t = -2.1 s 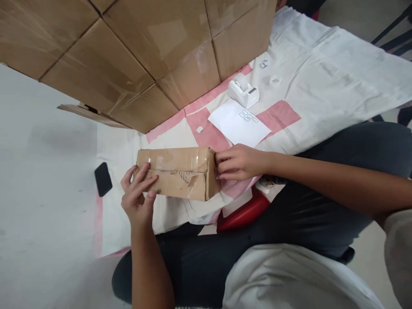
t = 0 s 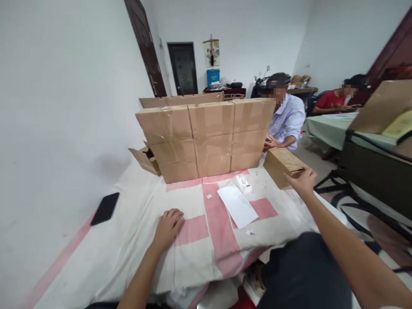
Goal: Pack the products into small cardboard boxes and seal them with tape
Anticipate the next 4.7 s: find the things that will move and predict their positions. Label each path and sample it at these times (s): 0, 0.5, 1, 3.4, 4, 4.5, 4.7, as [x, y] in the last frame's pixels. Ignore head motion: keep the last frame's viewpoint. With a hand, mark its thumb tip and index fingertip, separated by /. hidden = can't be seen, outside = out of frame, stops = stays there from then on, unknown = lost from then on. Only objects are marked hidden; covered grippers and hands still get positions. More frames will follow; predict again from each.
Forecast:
small cardboard box with white label: [285, 167] [276, 161] stops
small cardboard box with torn flap: [147, 160] [147, 160] hidden hidden hidden [200, 202] [199, 203]
colorful patterned pouch: hidden hidden hidden [129, 167] [157, 201] [193, 243] [189, 247]
left hand: [182, 218]/[184, 215] [155, 197]/[157, 195] [153, 191]/[152, 188] unknown
right hand: [283, 174]/[301, 167] [210, 168]/[210, 155] unknown

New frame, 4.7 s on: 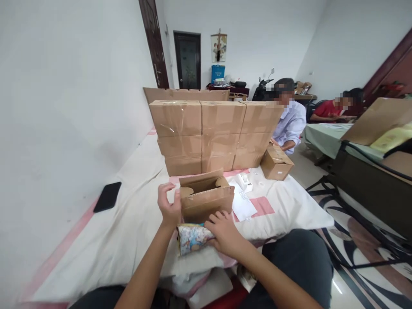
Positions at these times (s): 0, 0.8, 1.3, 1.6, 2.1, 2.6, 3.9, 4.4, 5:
small cardboard box with torn flap: [205, 197] [213, 214] [210, 221] [212, 219] [207, 217] [207, 207] [207, 200] [202, 204] [202, 204]
colorful patterned pouch: [195, 238] [205, 213] [200, 222] [208, 223] hidden hidden hidden hidden hidden
left hand: [177, 189]/[176, 188] [195, 235]/[199, 234] [194, 239]/[194, 238] [199, 240]/[196, 236] [185, 218]/[193, 202] [204, 218]/[203, 203] [205, 214]/[208, 200] [259, 214]/[262, 208] [257, 196]/[248, 177]
right hand: [208, 243]/[206, 230] [217, 218]/[206, 212] [208, 224]/[201, 220] [217, 212]/[219, 217] [225, 190]/[219, 186] [248, 186]/[247, 185] [244, 182]/[245, 185] [247, 182]/[247, 184] [256, 185]/[254, 189]

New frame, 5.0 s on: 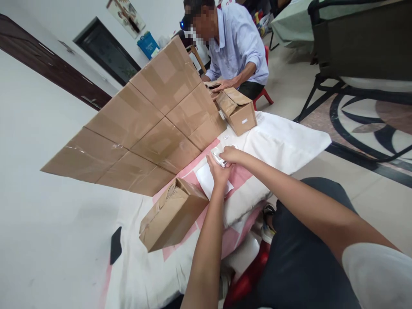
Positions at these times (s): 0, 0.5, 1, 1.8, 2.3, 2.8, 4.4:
left hand: [232, 165]/[210, 152] [224, 163]/[211, 154] [227, 166]/[210, 154] [223, 166]/[209, 156] [225, 165]/[219, 154] [224, 162]/[224, 156] [228, 166]/[225, 162]
right hand: [220, 157]/[223, 161] [224, 163]/[225, 165] [226, 170]/[225, 173] [222, 169]/[225, 176] [225, 171]/[226, 177] [229, 158]/[232, 162] [221, 159]/[220, 168]

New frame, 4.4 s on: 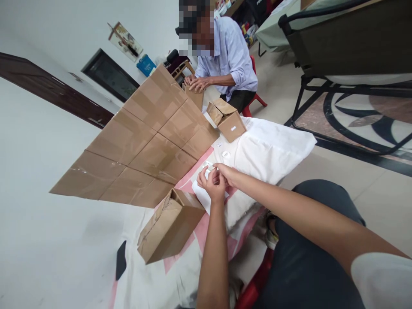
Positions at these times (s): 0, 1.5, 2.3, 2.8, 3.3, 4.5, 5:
left hand: [219, 173]/[216, 170] [203, 178]/[199, 171] [213, 175]/[202, 166] unknown
right hand: [213, 166]/[212, 175] [213, 175]/[213, 179] [213, 177]/[215, 178] [215, 178]/[217, 180] [216, 178]/[217, 183] [220, 183]/[218, 188] [219, 182]/[219, 188]

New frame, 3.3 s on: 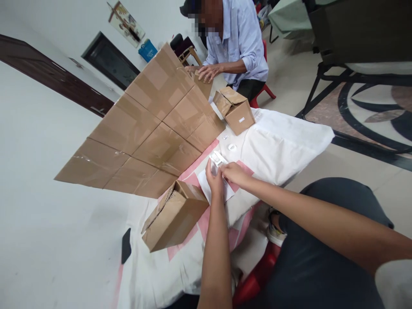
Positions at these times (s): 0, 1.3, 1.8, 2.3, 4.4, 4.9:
strip of clear tape: hidden [221, 177] hidden hidden [214, 176] [182, 196]
right hand: [222, 171]/[223, 176] [225, 176]/[224, 181] [225, 175]/[225, 181] [225, 174]/[225, 181] [209, 183]/[205, 188] [180, 212]/[181, 214]

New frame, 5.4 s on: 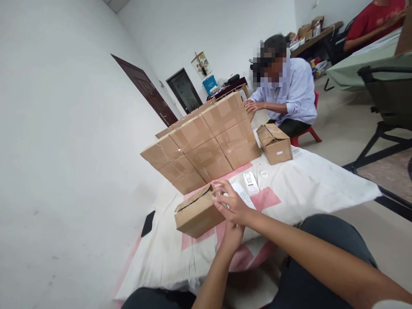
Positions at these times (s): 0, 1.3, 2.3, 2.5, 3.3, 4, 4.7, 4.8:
white label sheet: [242, 194] [242, 194] [242, 194] [242, 194] [242, 194] [242, 194] [225, 190] [217, 181]
strip of clear tape: [218, 195] [189, 203] [193, 200] [194, 202] [193, 201] stops
left hand: [242, 217]/[242, 213] [177, 209]/[179, 211] [186, 208]/[185, 204] [190, 210]/[187, 204] unknown
right hand: [217, 203]/[213, 205] [213, 212]/[203, 198] [216, 209]/[206, 196] [216, 210]/[207, 196] [216, 210]/[206, 198] [233, 213]/[236, 191] [234, 196]/[226, 185] [229, 195]/[219, 182]

